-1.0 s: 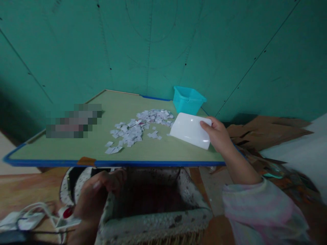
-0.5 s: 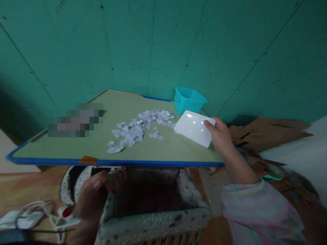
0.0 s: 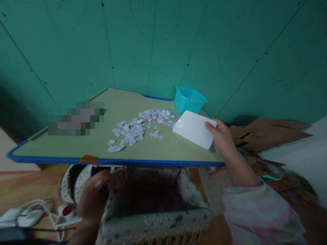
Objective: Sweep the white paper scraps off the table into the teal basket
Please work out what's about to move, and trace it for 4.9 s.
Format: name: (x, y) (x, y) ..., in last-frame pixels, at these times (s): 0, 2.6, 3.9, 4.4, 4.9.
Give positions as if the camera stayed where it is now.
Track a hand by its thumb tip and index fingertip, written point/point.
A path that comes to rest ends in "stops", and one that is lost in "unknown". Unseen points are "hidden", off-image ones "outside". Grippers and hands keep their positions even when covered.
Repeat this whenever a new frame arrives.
white plastic scraper: hidden (180, 124) (180, 142) (177, 145) (184, 133)
fabric-lined wicker basket: (155, 207) (156, 208) (167, 207) stops
left hand: (100, 181)/(111, 192) (102, 182)/(112, 193) (112, 180)/(124, 189) (112, 179)/(124, 189) (106, 181)/(120, 190)

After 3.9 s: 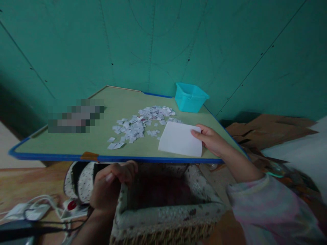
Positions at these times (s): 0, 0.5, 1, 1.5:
white plastic scraper: (180, 139) (178, 142) (185, 130) (184, 129)
fabric-lined wicker basket: (167, 203) (168, 203) (166, 203) (159, 205)
left hand: (112, 176)/(124, 185) (112, 175)/(124, 185) (106, 177)/(120, 186) (99, 181)/(113, 190)
right hand: (189, 132)/(190, 133) (187, 133)/(188, 136) (196, 124)/(197, 128) (192, 125)/(196, 129)

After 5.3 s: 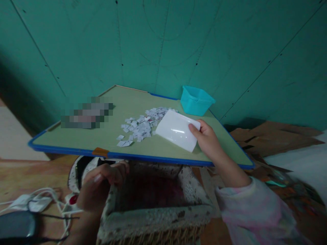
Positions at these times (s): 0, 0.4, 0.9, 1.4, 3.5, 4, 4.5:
white plastic scraper: (178, 130) (184, 126) (181, 110) (177, 110) (160, 108) (171, 109) (173, 113)
right hand: (188, 124)/(189, 127) (192, 122)/(194, 126) (189, 102)/(190, 104) (185, 105)/(184, 105) (168, 104)/(168, 102) (179, 102)/(180, 104) (183, 106)/(183, 107)

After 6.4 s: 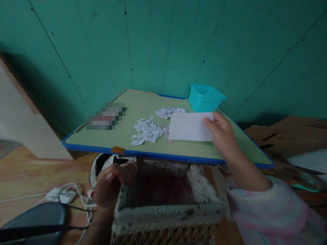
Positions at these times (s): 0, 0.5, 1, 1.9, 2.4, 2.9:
white plastic scraper: (192, 127) (190, 128) (193, 126) (190, 134) (189, 138) (191, 137)
right hand: (203, 118)/(203, 121) (201, 120)/(201, 120) (204, 119)/(204, 118) (201, 124)/(199, 124) (200, 129)/(200, 128) (204, 128)/(202, 127)

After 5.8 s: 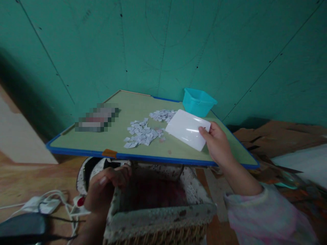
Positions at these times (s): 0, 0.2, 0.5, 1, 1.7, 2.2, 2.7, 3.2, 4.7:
white plastic scraper: (188, 129) (176, 130) (193, 127) (164, 119) (170, 126) (160, 130) (158, 118) (148, 120) (188, 133)
white paper scraps: (150, 129) (150, 129) (150, 129) (150, 129) (148, 129) (141, 129) (137, 128) (133, 130) (142, 126)
right hand: (198, 126)/(199, 126) (186, 127)/(188, 126) (201, 124)/(203, 124) (176, 121)/(169, 118) (176, 132)/(169, 132) (166, 138)/(160, 138) (169, 116)/(160, 116) (160, 118)/(152, 120) (197, 131)/(193, 125)

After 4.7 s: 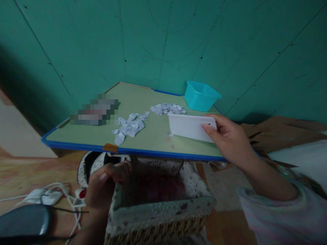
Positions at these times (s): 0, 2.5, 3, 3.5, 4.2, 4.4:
white plastic scraper: (192, 127) (201, 128) (197, 128) (189, 123) (164, 123) (181, 122)
right hand: (202, 125)/(198, 119) (212, 126)/(212, 121) (209, 126)/(208, 123) (198, 120)/(197, 115) (175, 120)/(174, 114) (192, 120)/(193, 115)

